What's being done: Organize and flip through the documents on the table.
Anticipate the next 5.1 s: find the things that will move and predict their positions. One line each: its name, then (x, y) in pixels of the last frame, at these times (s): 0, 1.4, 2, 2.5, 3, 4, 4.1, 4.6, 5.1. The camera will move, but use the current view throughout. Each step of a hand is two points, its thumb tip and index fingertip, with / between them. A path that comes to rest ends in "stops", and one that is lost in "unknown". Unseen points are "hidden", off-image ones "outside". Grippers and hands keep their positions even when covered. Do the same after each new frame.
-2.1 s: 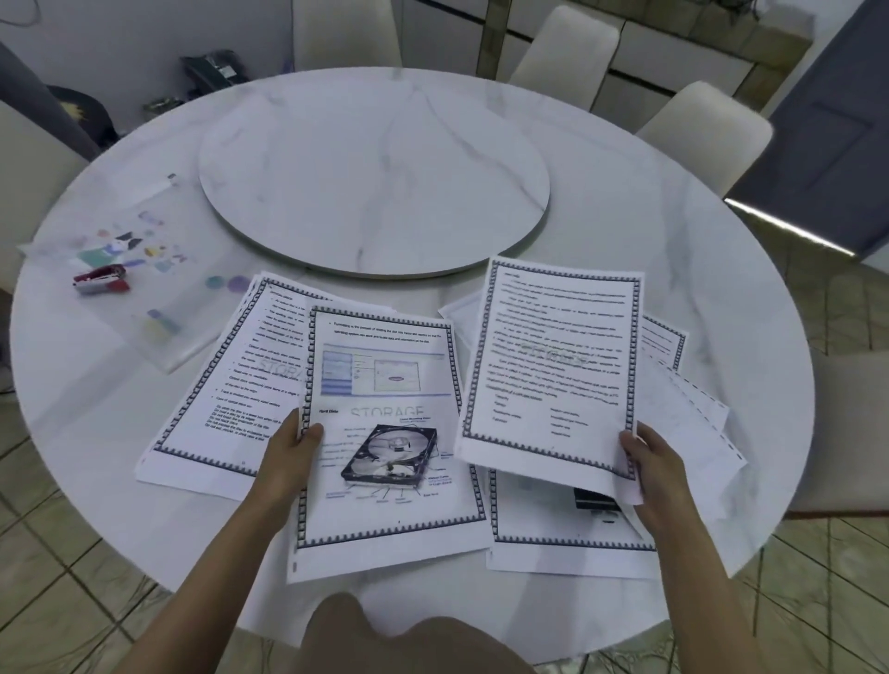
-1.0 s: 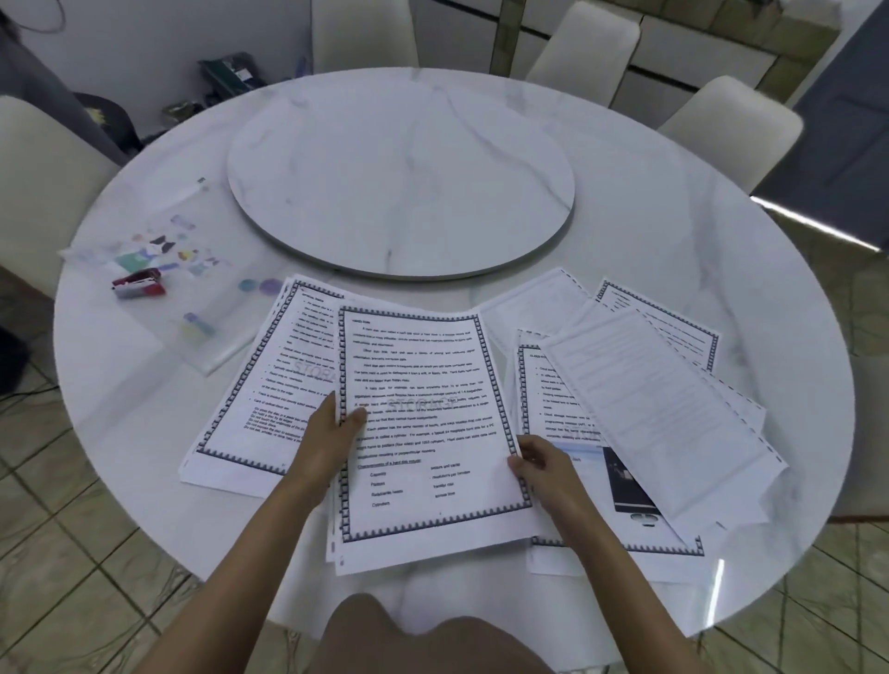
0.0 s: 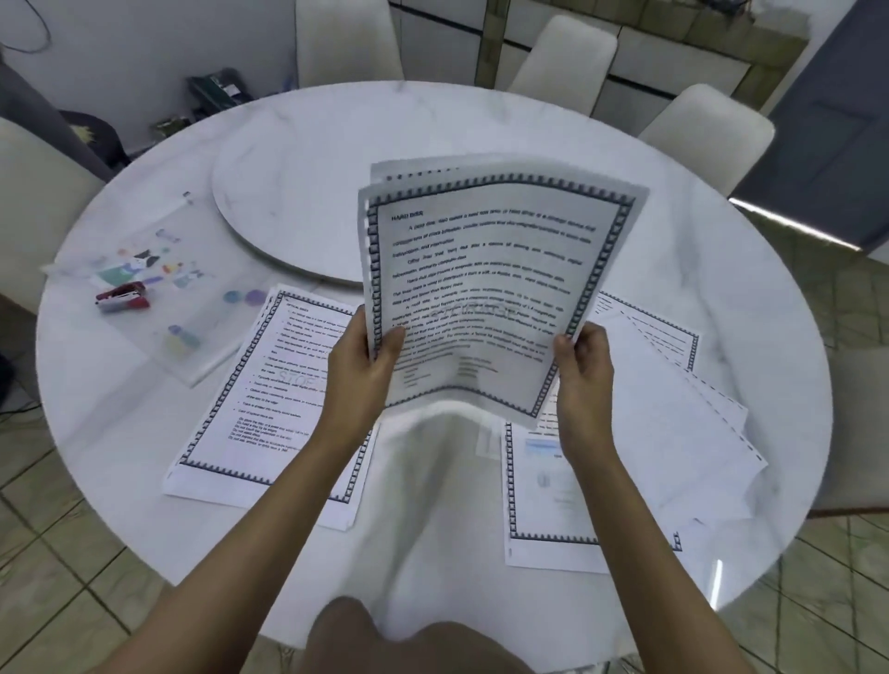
bordered text page headed Hard Disk: (479, 299) (467, 381) (467, 434) (476, 433) (473, 431) (473, 431) (473, 432) (470, 418) (480, 389)
bordered page with numbered text list: (653, 417) (653, 417) (653, 417) (656, 396) (710, 330) (663, 396) (663, 397) (678, 410) (687, 409)
left hand: (405, 324)/(404, 302) (400, 377)/(410, 364) (407, 434)/(403, 422) (416, 436)/(415, 428) (417, 432)/(421, 433) (420, 429)/(422, 434) (420, 429)/(422, 433) (414, 425)/(403, 410) (422, 396)/(422, 383)
right hand: (557, 333)/(555, 329) (556, 378)/(546, 390) (624, 444)/(632, 424) (609, 440)/(615, 428) (745, 351)/(734, 350) (711, 448)/(704, 433) (712, 447)/(701, 434) (713, 443)/(707, 454) (734, 441)/(721, 442)

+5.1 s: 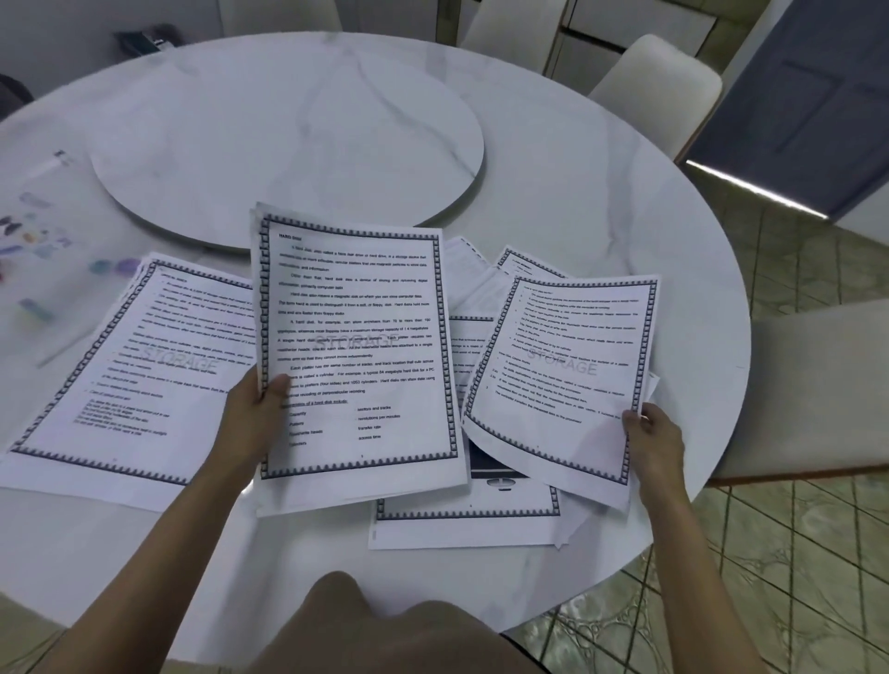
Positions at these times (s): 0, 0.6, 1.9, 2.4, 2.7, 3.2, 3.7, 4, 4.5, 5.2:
bordered text page headed Hard Disk: (357, 361) (367, 341) (350, 372) (344, 354) (364, 349) (487, 324) (432, 339) (364, 393) (340, 402) (359, 422)
page with hard drive diagram: hidden hidden hidden (229, 359) (233, 357) (271, 366) (261, 375) (220, 384) (228, 377) hidden
bordered page with numbered text list: (563, 378) (557, 359) (553, 380) (478, 373) stops
left hand: (283, 370)/(291, 357) (290, 350)/(297, 336) (291, 382)/(282, 367) (264, 368)/(261, 355) (219, 349)/(243, 346) (186, 359)/(208, 362) (174, 368)/(202, 368) (190, 372)/(218, 375) (224, 370)/(240, 371) (279, 399)/(283, 394)
right hand: (630, 410)/(620, 412) (615, 404)/(603, 399) (619, 413)/(635, 402) (420, 345)/(418, 361) (441, 341)/(446, 366) (550, 319)/(555, 355) (498, 354)/(493, 350) (433, 394)/(431, 389) (423, 392)/(413, 403) (576, 393)/(585, 387)

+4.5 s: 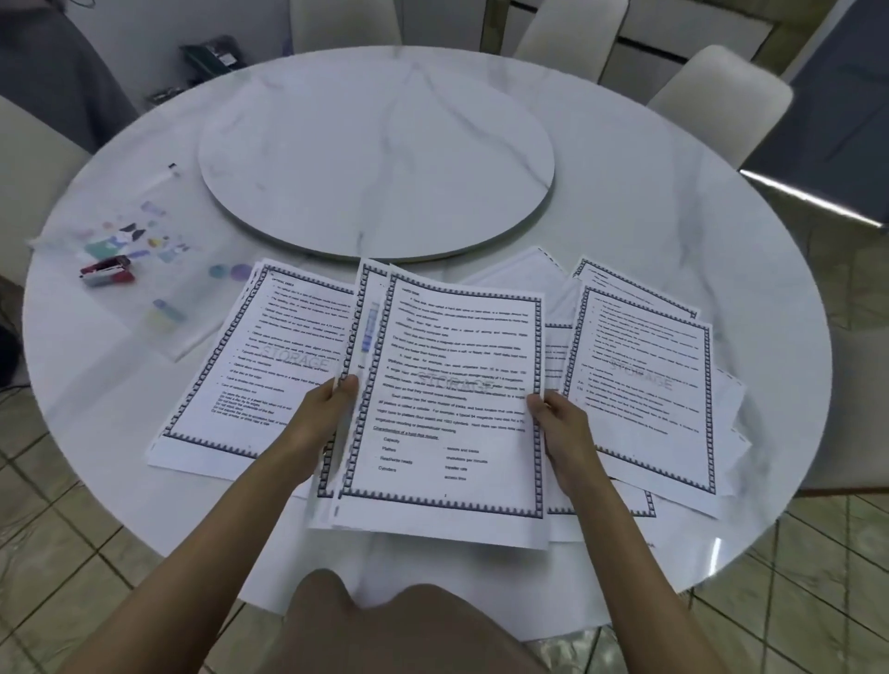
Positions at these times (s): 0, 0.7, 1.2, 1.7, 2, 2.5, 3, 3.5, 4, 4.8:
bordered text page headed Hard Disk: (451, 402) (460, 421) (453, 419) (459, 386) (458, 365) (449, 344) (422, 319) (407, 332) (435, 348) (408, 391)
bordered page with numbered text list: (642, 391) (642, 391) (693, 382) (704, 380) (673, 387) (604, 385) (578, 351) (550, 349) (531, 337) (482, 423)
left hand: (357, 369)/(358, 370) (393, 397)/(389, 392) (396, 404)/(386, 397) (400, 377)/(402, 363) (392, 358)/(400, 346) (381, 333)/(392, 325) (350, 313)/(356, 306) (337, 322)/(344, 314) (367, 327)/(373, 323) (355, 356)/(354, 349)
right hand: (526, 395)/(515, 405) (669, 400)/(674, 395) (677, 415)/(722, 415) (719, 395)/(718, 390) (701, 409)/(700, 401) (643, 417)/(633, 404) (635, 405)/(624, 391) (619, 405)/(608, 391) (572, 391)/(564, 376) (556, 413)/(560, 407)

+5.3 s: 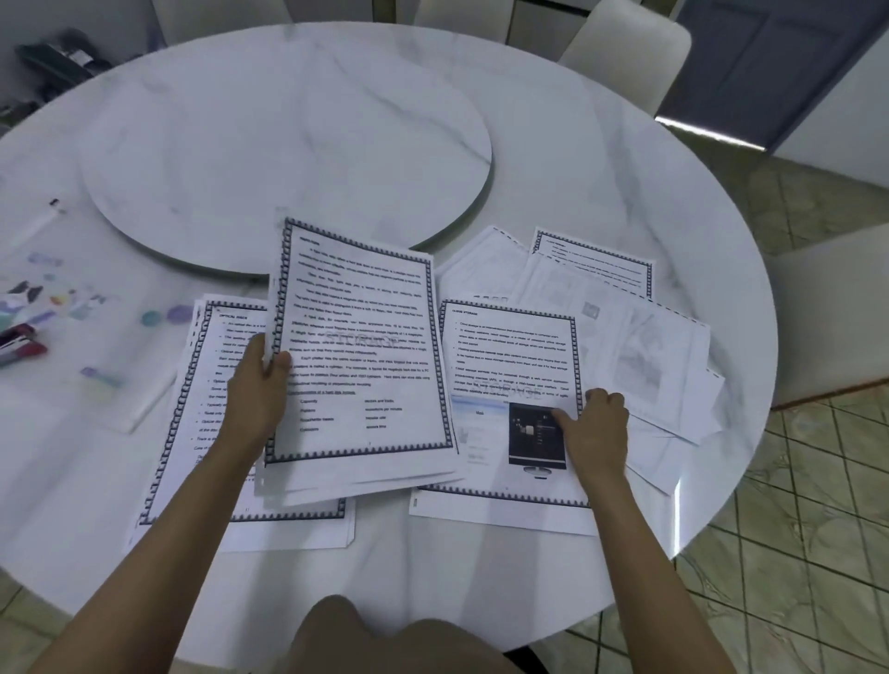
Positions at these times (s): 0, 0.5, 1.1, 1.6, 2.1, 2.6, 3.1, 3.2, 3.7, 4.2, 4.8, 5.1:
bordered text page headed Hard Disk: (357, 356) (348, 357) (361, 357) (424, 354) (468, 378) (481, 382) (482, 386) (482, 385) (483, 387) (484, 389) (460, 345) (466, 339)
page with black monitor picture: (508, 410) (512, 409) (517, 389) (594, 447) stops
page with memory card pictures: (614, 341) (614, 341) (614, 341) (614, 341) (627, 342) (649, 327) (729, 239) (709, 262) (672, 311) (686, 334) (661, 346) (656, 344)
left hand: (285, 346)/(272, 327) (271, 357)/(273, 337) (284, 359)/(288, 344) (350, 353)/(356, 339) (411, 366)/(389, 353) (422, 375)/(397, 364) (425, 384)/(416, 374) (425, 385)/(411, 375) (425, 385)/(422, 382) (427, 386)/(425, 380) (400, 362)/(397, 340) (405, 360)/(404, 337)
right hand: (556, 409)/(589, 400) (556, 409)/(588, 394) (584, 367)/(579, 369) (618, 389)/(627, 369) (606, 407)/(611, 376) (647, 372)/(641, 379) (774, 283)/(756, 287) (758, 294)/(742, 296) (725, 336)/(703, 339) (734, 366)/(729, 366) (728, 380)/(719, 378) (711, 378)/(702, 375)

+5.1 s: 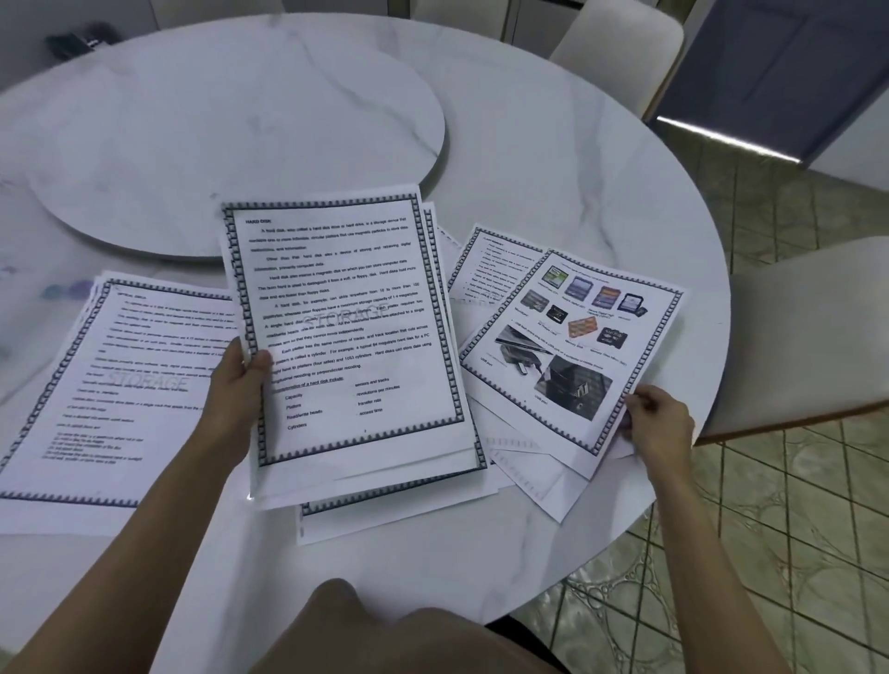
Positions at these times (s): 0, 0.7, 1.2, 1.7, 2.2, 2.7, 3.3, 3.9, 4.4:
bordered text page headed Hard Disk: (347, 333) (380, 336) (403, 338) (453, 359) (475, 364) (491, 381) (629, 321) (620, 314) (447, 374)
page with hard drive diagram: hidden hidden hidden hidden (388, 357) (399, 368) (523, 282) (516, 275) (353, 382)
bordered page with numbered text list: hidden hidden hidden hidden hidden (371, 410) (424, 386) (397, 366) hidden
page with memory card pictures: (572, 354) (606, 373) (561, 388) (583, 351) stops
left hand: (267, 350)/(275, 326) (303, 342)/(310, 317) (321, 341)/(328, 319) (378, 350)/(379, 336) (387, 363)/(380, 381) (373, 351)/(372, 367) (348, 364)/(352, 355) (317, 352)/(309, 336) (330, 355)/(326, 352)
right hand: (630, 396)/(623, 393) (680, 423)/(666, 425) (634, 407)/(638, 402) (522, 362)/(521, 349) (545, 366)/(563, 394) (536, 376)/(536, 368) (661, 346)/(672, 333) (645, 346)/(657, 335) (498, 366)/(500, 351)

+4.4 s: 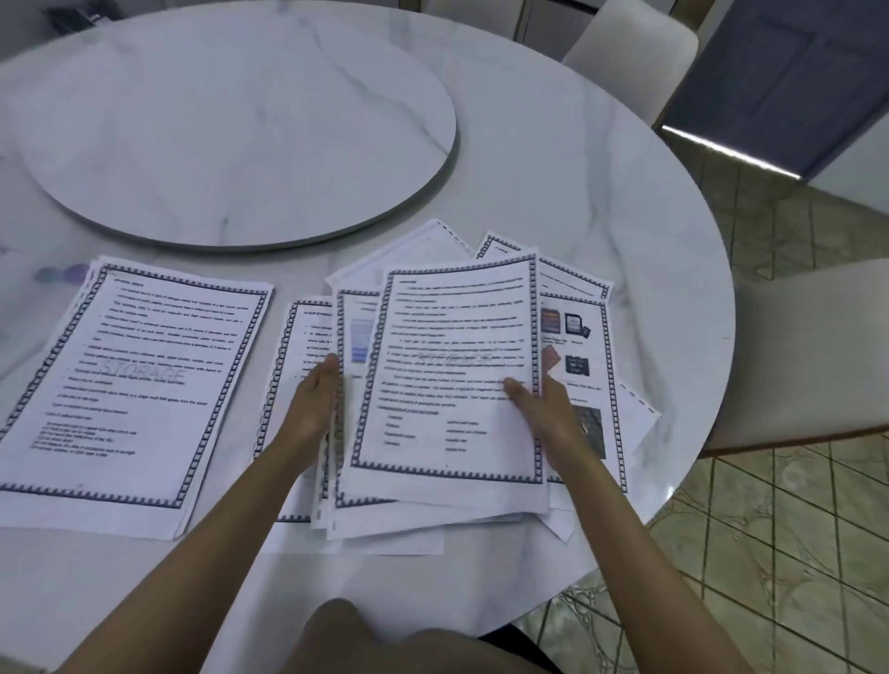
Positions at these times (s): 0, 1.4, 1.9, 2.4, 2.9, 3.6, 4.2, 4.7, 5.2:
bordered text page headed Hard Disk: (451, 378) (281, 311) (239, 270) (250, 294) (282, 293) (316, 301) (296, 321) (269, 316) (223, 306)
page with memory card pictures: (572, 386) (582, 347) (471, 374) (350, 467) stops
mostly blank page with few text lines: (516, 453) (516, 453) (516, 453) (516, 453) (516, 453) (522, 377) (590, 341) (603, 287) (463, 305)
left hand: (333, 353)/(329, 350) (216, 322)/(204, 301) (165, 294)/(155, 268) (174, 309)/(171, 287) (210, 303)/(208, 285) (254, 322)/(245, 308) (245, 351)/(221, 342) (210, 348)/(193, 336) (149, 333)/(138, 318)
right hand: (504, 372)/(506, 356) (661, 344)/(655, 342) (548, 367)/(542, 360) (476, 380)/(476, 366) (550, 375)/(552, 362) (513, 342)/(522, 310) (586, 302)/(583, 302) (622, 250)/(615, 246) (436, 336)/(433, 335)

